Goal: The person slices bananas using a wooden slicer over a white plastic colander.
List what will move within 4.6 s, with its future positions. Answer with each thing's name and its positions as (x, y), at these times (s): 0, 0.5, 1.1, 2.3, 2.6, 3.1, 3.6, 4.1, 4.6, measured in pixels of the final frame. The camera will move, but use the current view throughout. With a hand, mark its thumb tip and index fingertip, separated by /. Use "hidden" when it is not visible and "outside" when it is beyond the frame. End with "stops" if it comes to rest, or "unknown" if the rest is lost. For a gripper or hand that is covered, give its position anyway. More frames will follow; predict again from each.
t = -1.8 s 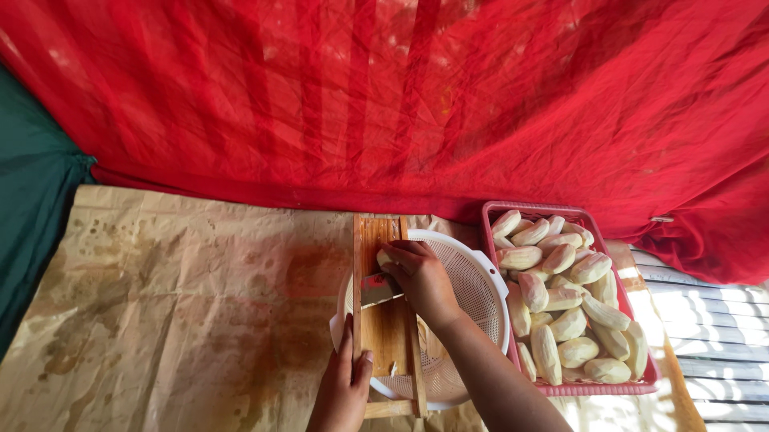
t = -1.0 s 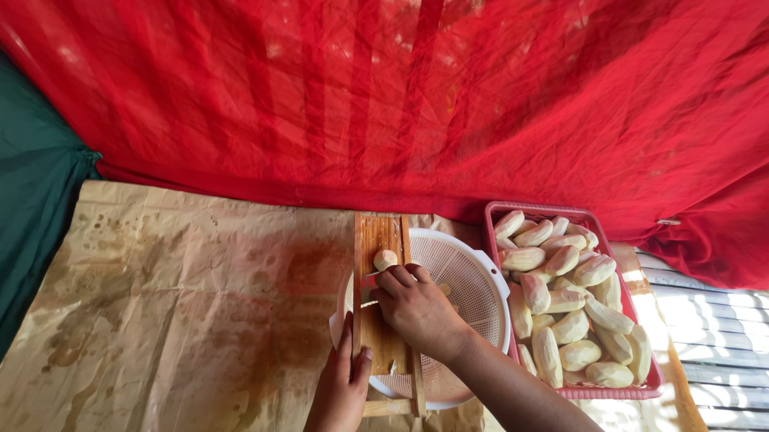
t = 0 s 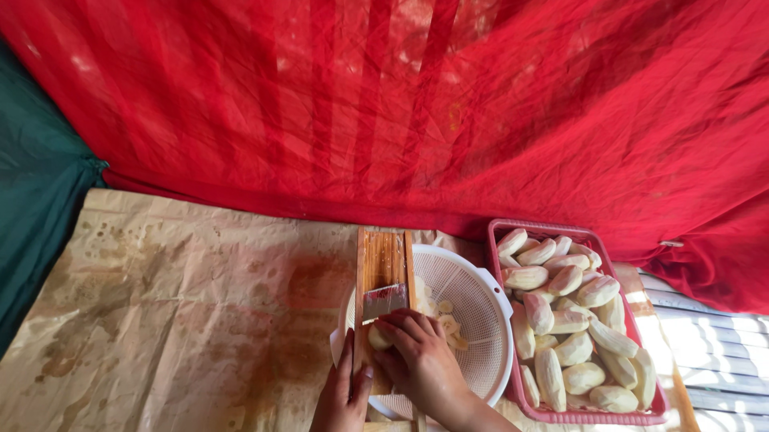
peeled banana piece: (380, 336) (383, 306) (393, 352) (390, 329) (391, 309) (385, 321) (390, 292) (382, 328) (382, 289)
left hand: (370, 371)/(351, 333) (372, 367)/(353, 331) (375, 366)/(355, 327) (365, 309)/(345, 285) (367, 311)/(359, 289) (365, 307)/(358, 290) (365, 305)/(357, 284) stops
right hand: (387, 356)/(380, 324) (381, 320)/(382, 293) (388, 374)/(390, 340) (389, 350)/(392, 320) (386, 331)/(391, 304) (384, 333)/(385, 307) (384, 302)/(388, 277) (379, 343)/(382, 313) (380, 305)/(384, 278)

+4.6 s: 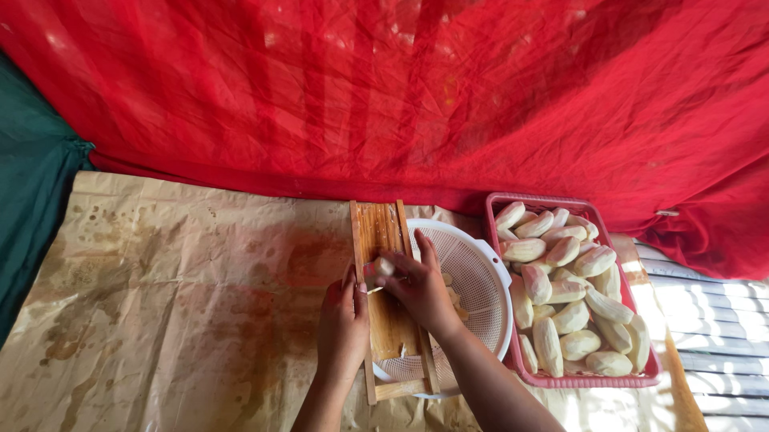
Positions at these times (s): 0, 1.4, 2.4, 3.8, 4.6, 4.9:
peeled banana piece: (381, 269) (384, 267) (393, 294) stops
right hand: (379, 285)/(382, 259) (382, 279)/(384, 254) (391, 309)/(391, 283) (392, 307)/(396, 289) (395, 301)/(398, 290) (391, 294)/(398, 288)

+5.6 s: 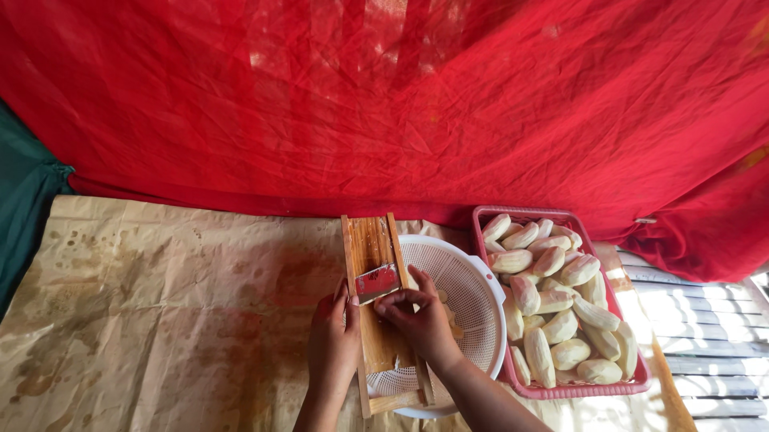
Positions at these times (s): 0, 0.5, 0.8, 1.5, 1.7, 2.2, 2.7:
wooden slicer with metal blade: (382, 313) (382, 311) (380, 310) (380, 315) (381, 313) (381, 317) (366, 315)
left hand: (354, 298)/(347, 277) (354, 297)/(345, 277) (351, 297)/(345, 279) (354, 298)/(346, 279) (354, 298)/(349, 282) (353, 300)/(347, 282) (344, 311)/(340, 300)
right hand: (381, 312)/(385, 307) (382, 308)/(381, 292) (391, 312)/(381, 295) (381, 292)/(379, 278) (384, 284)/(385, 273) (389, 211)/(396, 207) (447, 259)/(447, 252)

